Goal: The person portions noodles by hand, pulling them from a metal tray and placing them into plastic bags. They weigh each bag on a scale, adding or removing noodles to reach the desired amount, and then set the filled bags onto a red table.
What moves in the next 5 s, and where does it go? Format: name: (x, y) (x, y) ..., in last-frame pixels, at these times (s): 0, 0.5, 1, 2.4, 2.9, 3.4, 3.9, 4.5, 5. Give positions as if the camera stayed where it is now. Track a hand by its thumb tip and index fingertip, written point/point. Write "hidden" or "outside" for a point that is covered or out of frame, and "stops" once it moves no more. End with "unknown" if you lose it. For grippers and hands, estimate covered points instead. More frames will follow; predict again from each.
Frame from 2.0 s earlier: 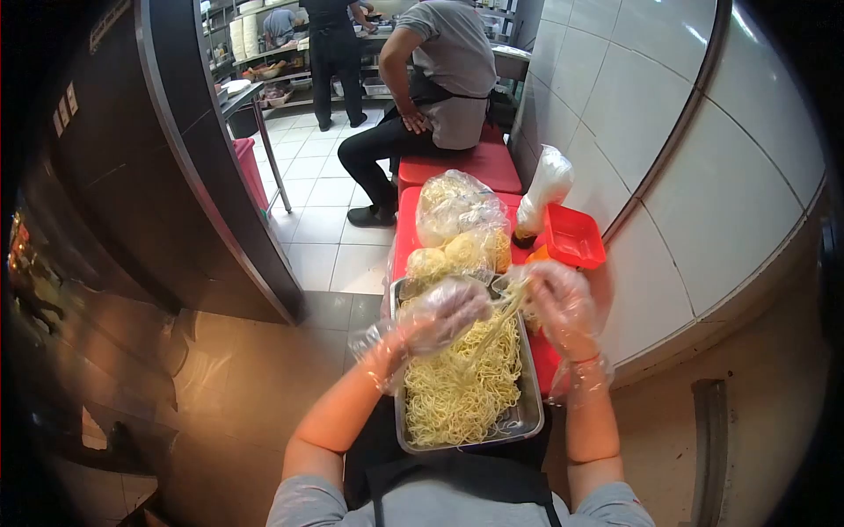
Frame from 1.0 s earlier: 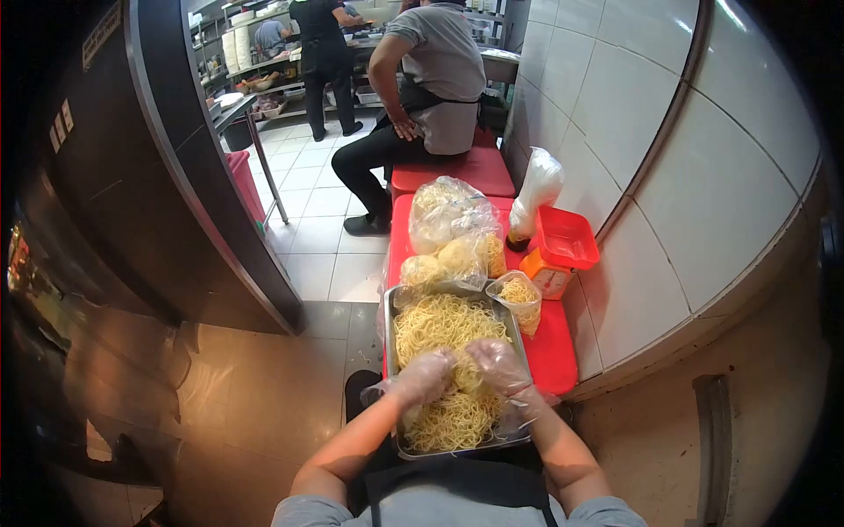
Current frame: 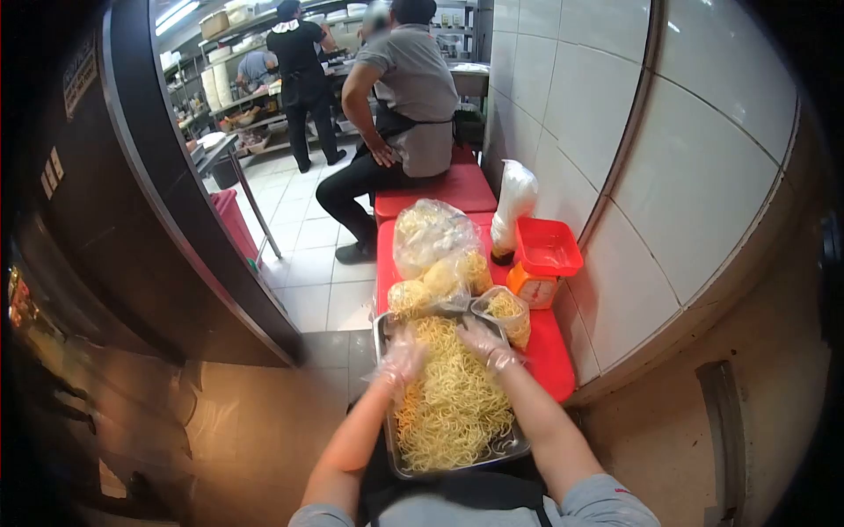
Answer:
loose yellow noodles: (448, 393) (447, 404) (449, 399) (441, 402) (442, 410) (452, 402) stops
empty clear plastic bag: hidden hidden hidden hidden hidden hidden hidden (535, 140) (508, 189)
left hand: (424, 346)/(411, 327) (451, 358)/(445, 357) (466, 389)/(458, 357) (419, 307)/(411, 292) (400, 374)/(394, 368) (402, 367)/(389, 360) (401, 370)/(392, 364) (395, 352)/(379, 341) (438, 273)/(429, 249)
right hand: (455, 339)/(458, 322) (463, 401)/(467, 366) (466, 395)/(472, 362) (473, 390)/(480, 363) (433, 356)/(440, 343) (456, 409)/(445, 384) (524, 194)/(534, 183) (544, 108)/(545, 102) (574, 160)/(543, 155)

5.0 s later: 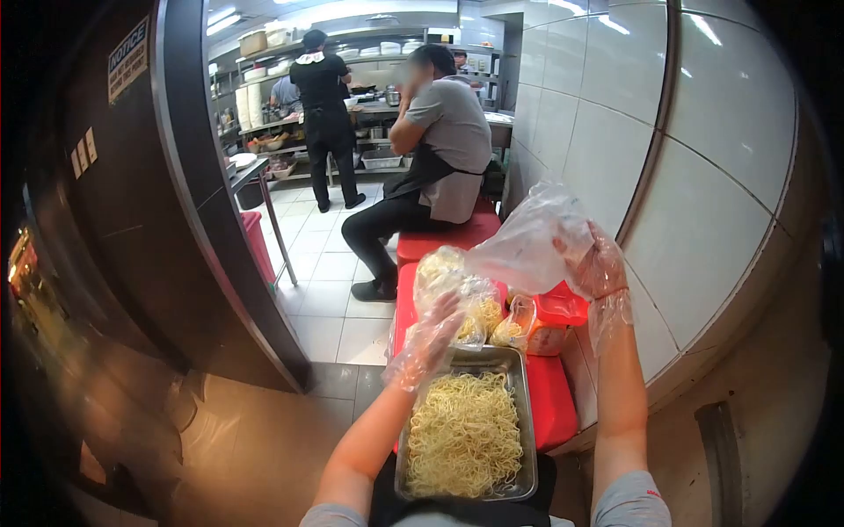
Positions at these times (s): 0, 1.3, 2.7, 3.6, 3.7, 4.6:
empty clear plastic bag: (530, 244) (469, 316) (455, 355) (426, 375) (416, 381) (412, 382)
left hand: (461, 316)/(453, 293) (456, 333)/(455, 335) (458, 360)/(453, 344) (411, 384)/(411, 376) (406, 395)/(403, 384) (406, 403)/(393, 391)
right hand: (590, 220)/(563, 215) (494, 327)/(504, 330) (477, 339)/(470, 318) (450, 400)/(453, 366) (441, 431)/(447, 382) (436, 439)/(451, 389)

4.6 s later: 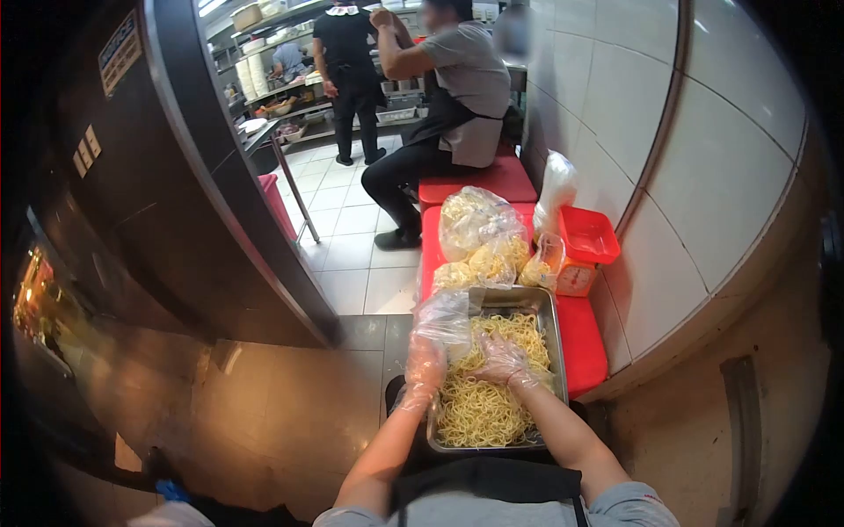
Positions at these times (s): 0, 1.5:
loose yellow noodles: (491, 379) (525, 331)
empty clear plastic bag: (443, 323) (459, 287)
left hand: (438, 345)/(423, 334) (440, 305)/(436, 287)
right hand: (469, 382)/(482, 329) (539, 279)/(530, 260)

